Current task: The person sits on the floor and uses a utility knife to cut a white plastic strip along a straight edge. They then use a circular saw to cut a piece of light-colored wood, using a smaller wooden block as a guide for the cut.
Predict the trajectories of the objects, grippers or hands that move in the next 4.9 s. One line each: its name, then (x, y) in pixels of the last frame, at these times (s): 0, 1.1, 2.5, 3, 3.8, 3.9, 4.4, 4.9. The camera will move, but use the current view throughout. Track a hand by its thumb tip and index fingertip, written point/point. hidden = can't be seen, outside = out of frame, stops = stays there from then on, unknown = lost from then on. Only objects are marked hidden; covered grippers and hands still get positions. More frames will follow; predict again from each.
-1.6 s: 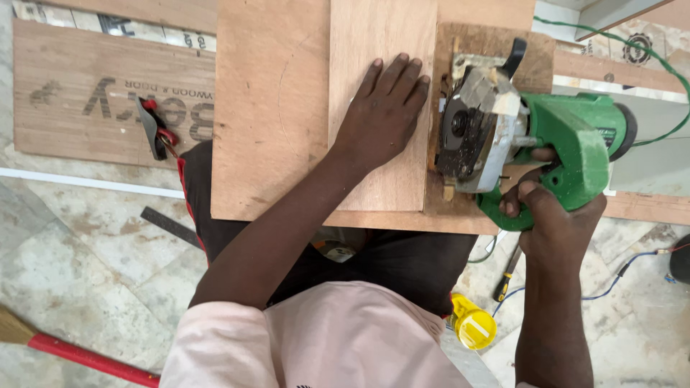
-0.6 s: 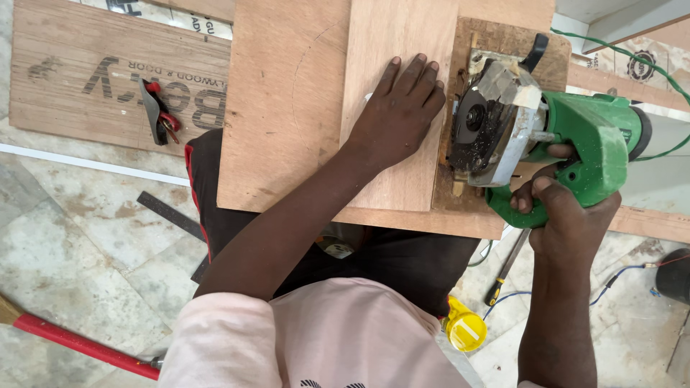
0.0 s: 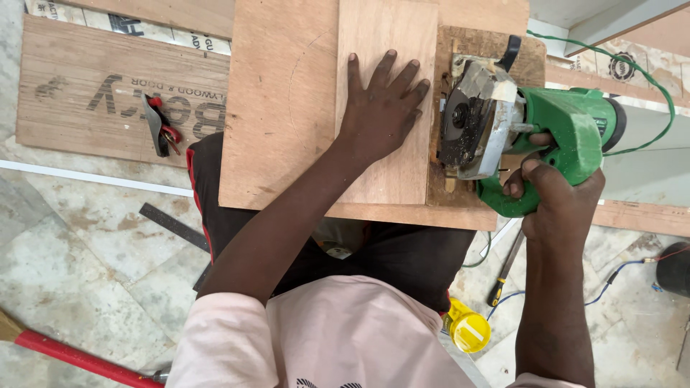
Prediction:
left hand: (416, 113)/(424, 81) (416, 118)/(412, 74) (415, 125)/(403, 70) (414, 126)/(412, 79) (420, 121)/(423, 80) stops
right hand: (535, 168)/(545, 136) (538, 170)/(545, 143) (539, 176)/(546, 145) (537, 174)/(545, 143) (538, 174)/(540, 149) (540, 175)/(545, 146) (536, 174)/(541, 149) (537, 160)/(540, 143)

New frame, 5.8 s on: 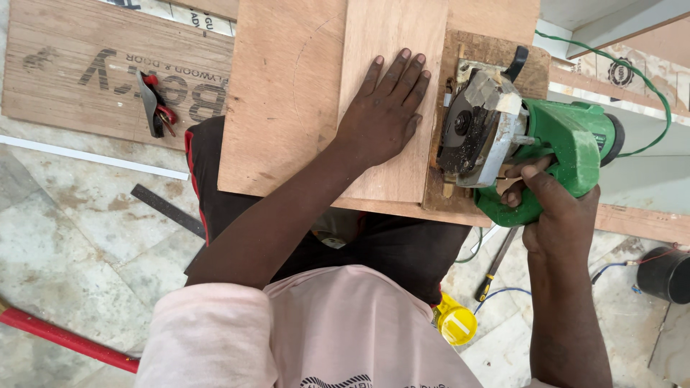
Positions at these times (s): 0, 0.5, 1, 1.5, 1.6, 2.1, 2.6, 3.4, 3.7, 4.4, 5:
green circular saw with wooden base: (523, 131) (522, 133) (523, 132) (521, 129) (520, 129) (520, 126) (521, 122) (521, 117) stops
right hand: (530, 174)/(537, 163) (532, 175)/(536, 164) (536, 173)/(539, 166) (532, 169)/(537, 162) (531, 168)/(534, 163) (532, 165)/(535, 158) (533, 162)/(537, 156) (533, 156)/(538, 149) (534, 155)/(538, 147) (534, 151)/(538, 146) (534, 146)/(538, 141)

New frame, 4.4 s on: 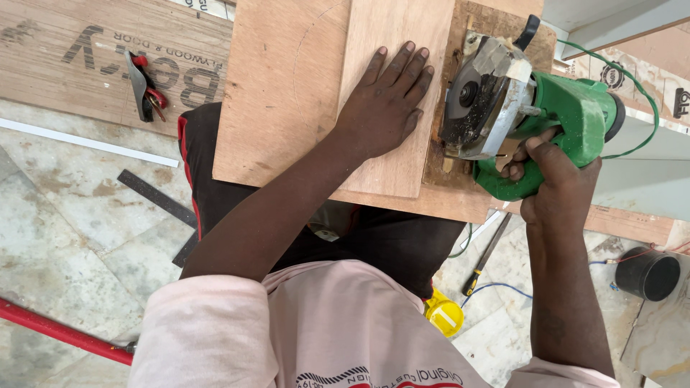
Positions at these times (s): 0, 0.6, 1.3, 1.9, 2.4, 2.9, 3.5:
green circular saw with wooden base: (527, 109) (527, 107) (644, 122) (572, 289) (475, 247) (463, 248) (453, 248)
light-colored rectangular wood piece: (392, 89) (392, 91) (390, 90) (397, 89) (409, 95) (416, 93) (414, 91)
right hand: (537, 146)/(541, 140) (537, 140)/(541, 135) outside (630, 340)/(615, 330) (491, 287)/(493, 282) (460, 280)/(461, 278) (441, 279)/(443, 275)

